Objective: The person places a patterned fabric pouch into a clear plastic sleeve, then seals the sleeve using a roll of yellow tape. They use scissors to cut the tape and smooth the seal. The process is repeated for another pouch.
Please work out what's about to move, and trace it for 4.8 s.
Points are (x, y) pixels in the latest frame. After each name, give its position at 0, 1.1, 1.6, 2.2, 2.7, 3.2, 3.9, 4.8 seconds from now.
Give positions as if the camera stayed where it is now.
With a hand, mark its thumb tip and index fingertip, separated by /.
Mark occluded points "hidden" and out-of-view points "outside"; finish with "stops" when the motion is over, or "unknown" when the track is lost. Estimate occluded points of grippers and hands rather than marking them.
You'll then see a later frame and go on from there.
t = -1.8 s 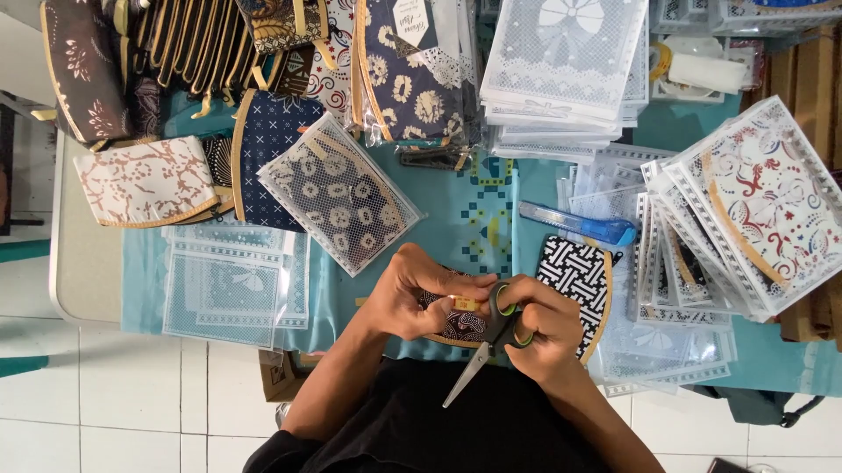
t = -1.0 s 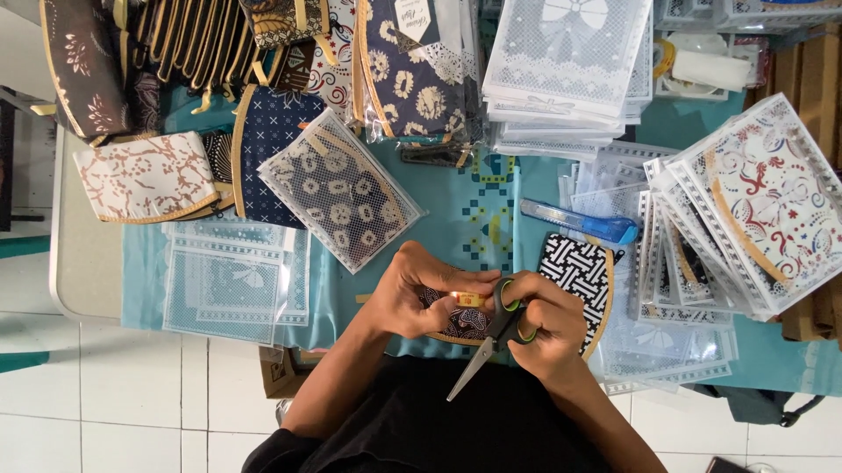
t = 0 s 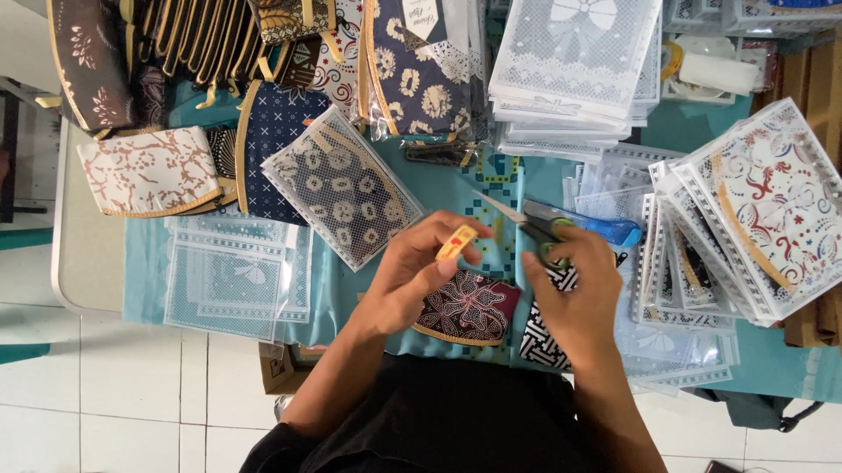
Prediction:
black and green handled scissors: (524, 222) (497, 239) stops
small yellow tape roll: (457, 244) (497, 304) (501, 307) (493, 288) (481, 302) (471, 299) (501, 276) (497, 257)
left hand: (457, 264)/(478, 263) (483, 299)/(490, 314) (486, 293)/(477, 321) (478, 276)/(478, 309) (484, 275)/(460, 321) (474, 259)/(454, 306) (476, 268)/(503, 281) (496, 291)/(497, 280)
right hand: (527, 252)/(555, 264) (517, 301)/(507, 292) (519, 298)/(514, 298) (510, 289)/(507, 279) (496, 305)/(495, 295) (487, 294)/(489, 296) (520, 283)/(526, 260) (509, 262)/(509, 226)

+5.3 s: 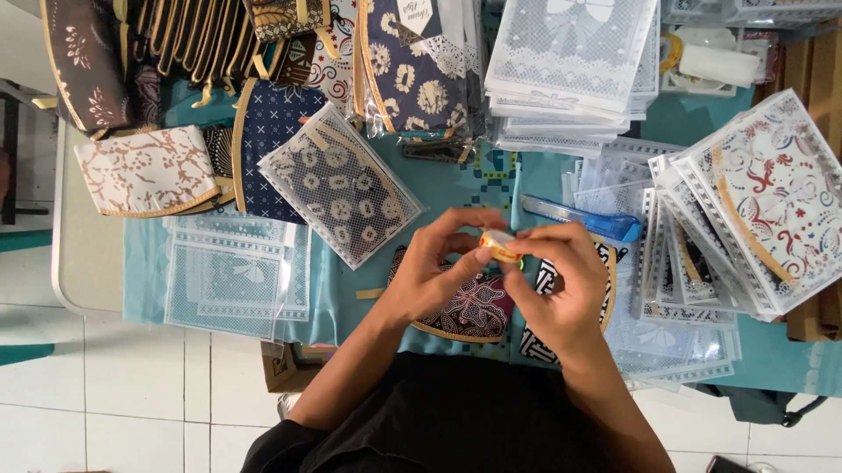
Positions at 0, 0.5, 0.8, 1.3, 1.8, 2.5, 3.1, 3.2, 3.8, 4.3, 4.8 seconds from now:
left hand: (493, 254)/(501, 217) (498, 265)/(502, 230) (500, 271)/(499, 241) (485, 235)/(484, 235) (495, 239)/(492, 228) (492, 238)/(488, 232) (489, 237)/(487, 233) (490, 237)/(490, 230) (493, 242)/(491, 233) stops
right hand: (503, 255)/(510, 244) (507, 244)/(510, 240) (502, 252)/(502, 249) (500, 230)/(497, 221) (500, 227)/(500, 223) (500, 230)/(500, 223) (498, 231)/(501, 225) (497, 231)/(502, 223) (500, 231)/(502, 225) (502, 228)/(501, 224) (503, 230)/(508, 227)

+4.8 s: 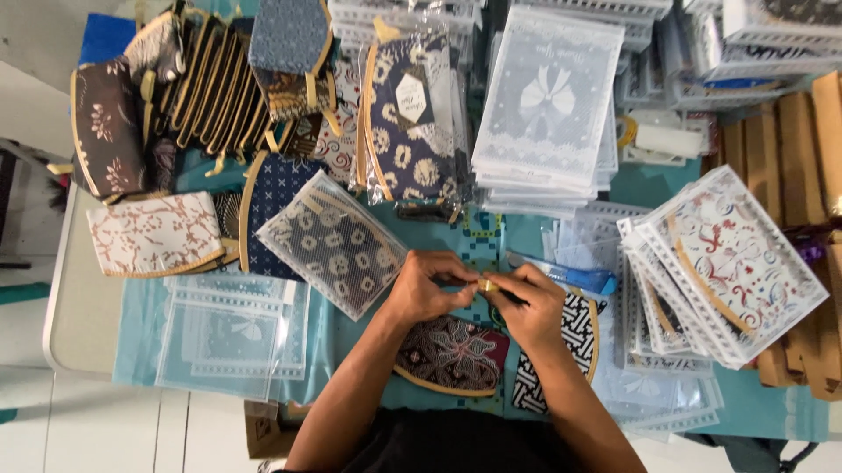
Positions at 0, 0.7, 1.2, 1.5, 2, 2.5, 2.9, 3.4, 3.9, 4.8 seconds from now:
small yellow tape roll: (487, 284) (490, 285) (489, 261) (480, 253) (482, 255) (475, 263) (482, 260) (479, 259) (479, 259) (487, 256)
left hand: (480, 289)/(476, 281) (484, 280)/(478, 278) (480, 262)/(480, 254) (467, 243)/(479, 240) (469, 250)/(481, 244) (460, 247)/(474, 251) (469, 256)/(481, 248) (464, 253)/(477, 250) (462, 251)/(476, 248) (453, 243)/(468, 240)
right hand: (485, 279)/(489, 277) (484, 291)/(489, 281) (484, 264)/(488, 261) (473, 250)/(482, 252) (467, 253)/(486, 255) (467, 255)/(489, 269) (472, 253)/(489, 263) (473, 257)/(484, 264) (470, 256)/(479, 258) (467, 255)/(488, 258)

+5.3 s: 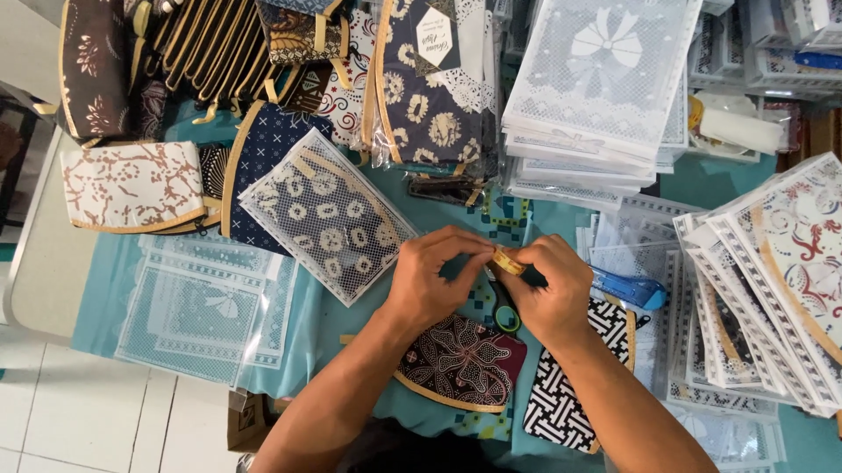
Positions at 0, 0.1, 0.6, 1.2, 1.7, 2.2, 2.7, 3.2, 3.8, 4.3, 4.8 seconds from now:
small yellow tape roll: (507, 261) (504, 262) (502, 261) (505, 261) (502, 267) (494, 260) (506, 257) (504, 257) (493, 256) (487, 271) (487, 283)
left hand: (488, 249)/(495, 248) (483, 248)/(489, 247) (479, 244)/(482, 253) (483, 244)/(483, 248) (476, 241)/(479, 244) (451, 224)/(461, 231) (432, 215)/(454, 218) (475, 259)/(477, 234) (469, 262)/(471, 252) (489, 285)/(459, 255) (487, 295)/(461, 254)
right hand: (499, 247)/(507, 259) (493, 248)/(504, 261) (490, 252)/(503, 257) (487, 252)/(499, 252) (488, 262)/(498, 257) (483, 264)/(492, 269) (491, 267)/(524, 242) (489, 257)/(508, 241) (483, 257)/(498, 247) (482, 268)/(497, 266) (476, 285)/(493, 280)

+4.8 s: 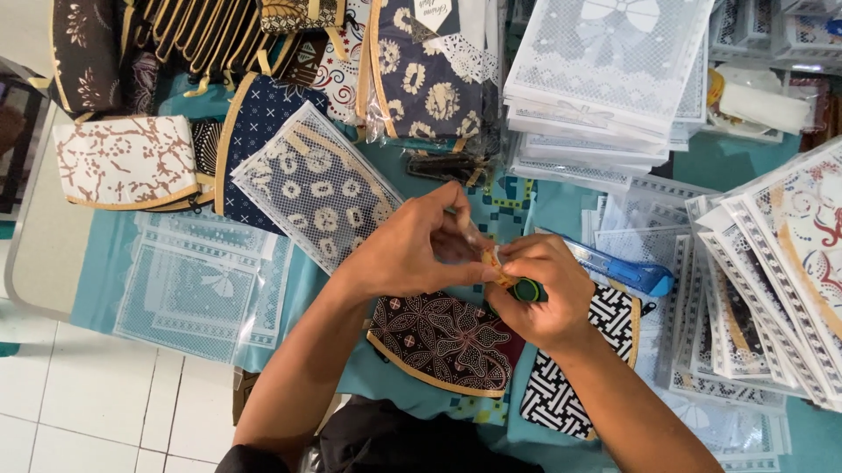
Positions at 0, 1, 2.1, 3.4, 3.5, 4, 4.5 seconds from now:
black and green handled scissors: (507, 281) (507, 281) (507, 281) (514, 276) (514, 275) (539, 260) (568, 328)
small yellow tape roll: (496, 267) hidden (496, 277) (504, 289) (502, 292) (465, 305) (465, 329)
left hand: (496, 279)/(469, 237) (495, 283)/(523, 248) (501, 282)/(526, 238) (510, 273)/(533, 212) (510, 276)/(535, 216) (483, 277)/(520, 231) (494, 311)/(536, 273)
right hand: (484, 269)/(502, 264) (499, 258)/(524, 237) (533, 232)/(543, 222) (538, 298)/(544, 286) (537, 301)/(543, 289) (546, 295)/(570, 272) (587, 392)/(570, 340)

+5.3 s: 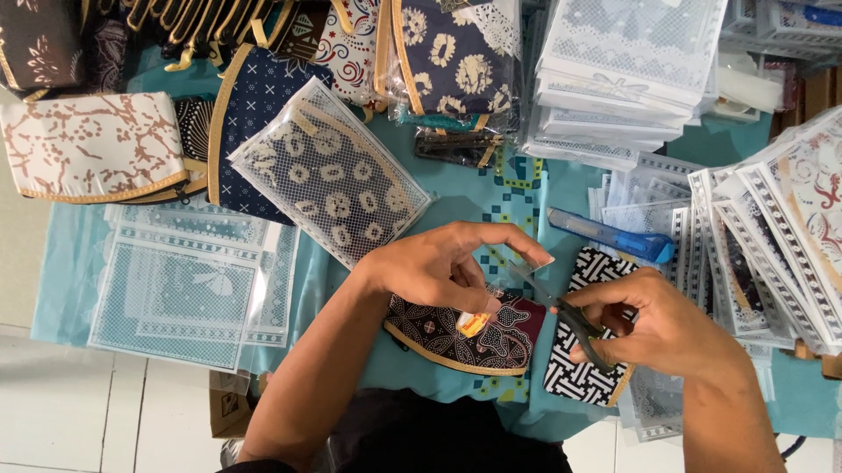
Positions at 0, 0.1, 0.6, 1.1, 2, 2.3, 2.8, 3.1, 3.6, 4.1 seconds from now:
black and green handled scissors: (558, 304) (558, 303) (563, 297) (579, 287) (587, 280) (577, 283) (577, 283) (571, 283) (574, 275) (556, 265)
small yellow tape roll: (472, 321) (472, 320) (470, 322) (472, 319) (499, 262) (498, 269) (495, 259) hidden hidden hidden
left hand: (500, 304)/(547, 264) (500, 306)/(548, 263) (502, 308)/(547, 265) (501, 300)/(550, 251) (499, 287)/(530, 215) (507, 267)/(524, 215) (519, 235)/(533, 220) (528, 260)/(537, 237) (510, 226)/(509, 213) (519, 248)/(527, 222)
right hand: (569, 358)/(552, 316) (569, 358)/(555, 318) (577, 334)/(564, 292) (601, 322)/(590, 285) (604, 316)/(597, 275) (598, 320)/(589, 276) (602, 295)/(592, 271) (597, 299)/(586, 267) (592, 304)/(610, 306) (553, 279)/(555, 230)

